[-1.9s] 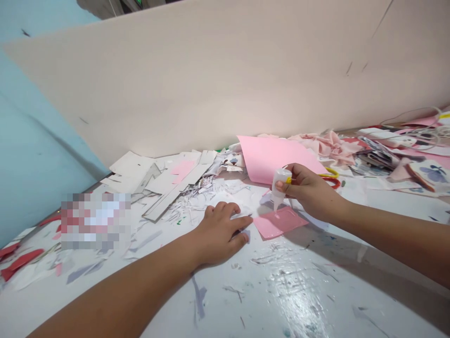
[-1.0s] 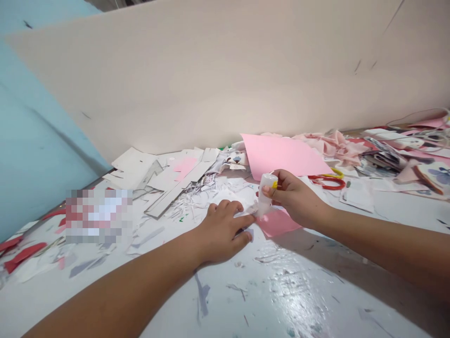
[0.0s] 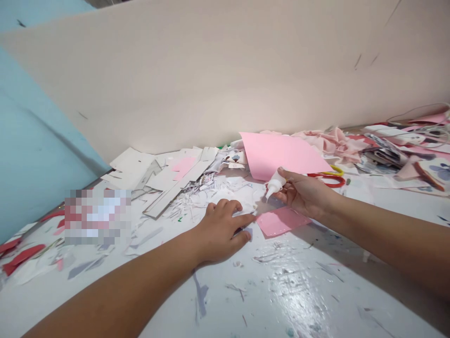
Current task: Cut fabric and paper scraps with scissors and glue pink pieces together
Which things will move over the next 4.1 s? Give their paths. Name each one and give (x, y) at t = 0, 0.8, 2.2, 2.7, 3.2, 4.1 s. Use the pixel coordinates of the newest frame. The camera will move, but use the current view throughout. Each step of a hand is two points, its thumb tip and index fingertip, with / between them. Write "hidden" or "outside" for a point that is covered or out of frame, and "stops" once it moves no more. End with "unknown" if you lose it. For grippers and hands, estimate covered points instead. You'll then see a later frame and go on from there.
small white glue bottle with yellow label: (275, 185) (292, 162) (324, 223) (342, 199) (303, 191) (248, 178)
small pink paper rectangle: (281, 223) (281, 223) (287, 231) (295, 231) stops
thin white fabric piece: (238, 195) (238, 195) (238, 195) (238, 195) (238, 195) (236, 209)
left hand: (249, 232)/(257, 219) (249, 233)/(257, 222) (249, 237)/(258, 224) (247, 236)/(255, 227) (247, 236)/(252, 227) (248, 241)/(251, 231)
right hand: (276, 170)/(278, 175) (297, 148)/(298, 158) (336, 225)/(328, 213) (339, 190)/(338, 190) (296, 202)/(293, 189) (248, 186)/(252, 181)

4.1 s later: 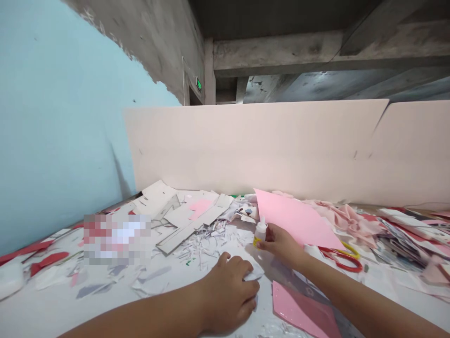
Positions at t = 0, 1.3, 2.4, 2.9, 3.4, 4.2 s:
thin white fabric piece: (246, 265) (264, 259) (308, 309) stops
left hand: (254, 306)/(258, 295) (243, 234)/(240, 239) (274, 290)/(271, 286) (274, 290)/(272, 288) (273, 290)/(271, 291) (279, 288)/(277, 281)
right hand: (258, 243)/(263, 239) (286, 256)/(291, 265) (336, 315)/(351, 323) (335, 311)/(348, 323) (333, 310)/(344, 322) (332, 306)/(325, 298)

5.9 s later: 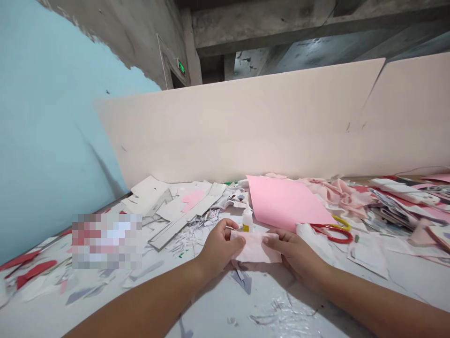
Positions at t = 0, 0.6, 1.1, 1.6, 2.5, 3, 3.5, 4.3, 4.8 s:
thin white fabric piece: (256, 248) (257, 247) (256, 243) (259, 246) (260, 239) (255, 234) (257, 236) (258, 247) (259, 252)
left hand: (245, 237)/(236, 229) (242, 231)/(236, 232) (241, 228)/(232, 226) (245, 232)/(232, 226) (247, 235)/(231, 224) (243, 230)/(227, 223) (244, 234)/(229, 225) (244, 229)/(231, 226) (251, 238)/(235, 227)
right hand: (263, 236)/(265, 238) (265, 237)/(270, 239) (265, 234)/(265, 237) (267, 233)/(269, 239) (271, 228)/(271, 233) (268, 234)/(272, 238) (271, 230)/(268, 231) (268, 235)/(273, 238) (267, 236)/(272, 243)

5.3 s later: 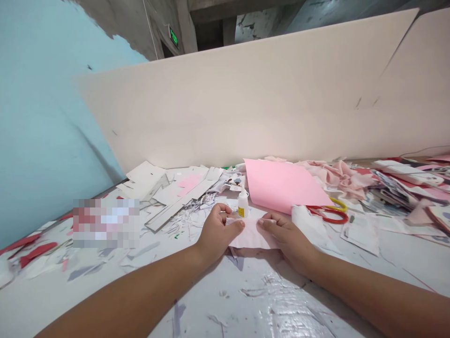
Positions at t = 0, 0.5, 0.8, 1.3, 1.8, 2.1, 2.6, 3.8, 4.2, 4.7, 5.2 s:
thin white fabric piece: (251, 235) (248, 220) (251, 233) (251, 234) (250, 239) (248, 238) (251, 250) (251, 258) (252, 261) (255, 260) (253, 251)
left hand: (244, 220)/(229, 214) (236, 211)/(222, 208) (247, 224)/(236, 215) (249, 228)/(237, 216) (248, 226)/(235, 216) (245, 227)/(235, 216) (249, 229)/(238, 215) (250, 231)/(237, 217) (250, 229)/(237, 217) (251, 229)/(238, 216) (247, 226)/(231, 214)
right hand: (258, 219)/(264, 226) (255, 227)/(254, 220) (256, 230)/(256, 217) (252, 231)/(257, 221) (254, 234)/(256, 220) (256, 231)/(257, 219) (255, 234)/(259, 219) (253, 226)/(259, 214) stops

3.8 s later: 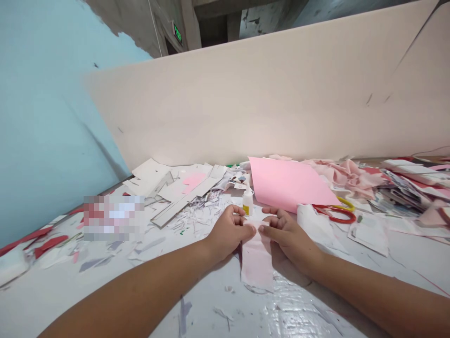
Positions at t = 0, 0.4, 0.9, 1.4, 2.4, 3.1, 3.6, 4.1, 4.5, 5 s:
thin white fabric piece: (257, 255) (258, 258) (260, 257) (259, 248) (257, 236) (257, 243) (255, 245) (258, 245) (261, 236) (260, 226)
left hand: (255, 228)/(243, 215) (256, 226)/(242, 214) (257, 227)/(244, 213) (252, 223)/(236, 212) (255, 224)/(240, 212) (257, 231)/(244, 216) (255, 231)/(243, 216) (256, 240)/(249, 220) (254, 237)/(248, 217) (252, 227)/(241, 210)
right hand: (258, 223)/(265, 212) (259, 224)/(263, 213) (260, 221)/(266, 213) (258, 223)/(265, 215) (260, 222)/(266, 214) (266, 217)/(271, 211) (265, 217)/(273, 211) (264, 220)/(270, 210) (270, 214)/(276, 208) (271, 211)/(281, 207)

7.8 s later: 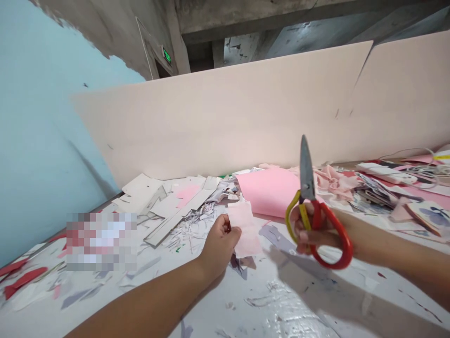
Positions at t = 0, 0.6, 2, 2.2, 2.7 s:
thin white fabric piece: (244, 229) (250, 236) (238, 217) (241, 216) (245, 216)
scissors with red and yellow handles: hidden (283, 234) (268, 227) stops
left hand: (240, 228)/(237, 228) (245, 232)/(242, 230) (233, 214)/(230, 212) (235, 214)/(233, 210) (238, 214)/(239, 208)

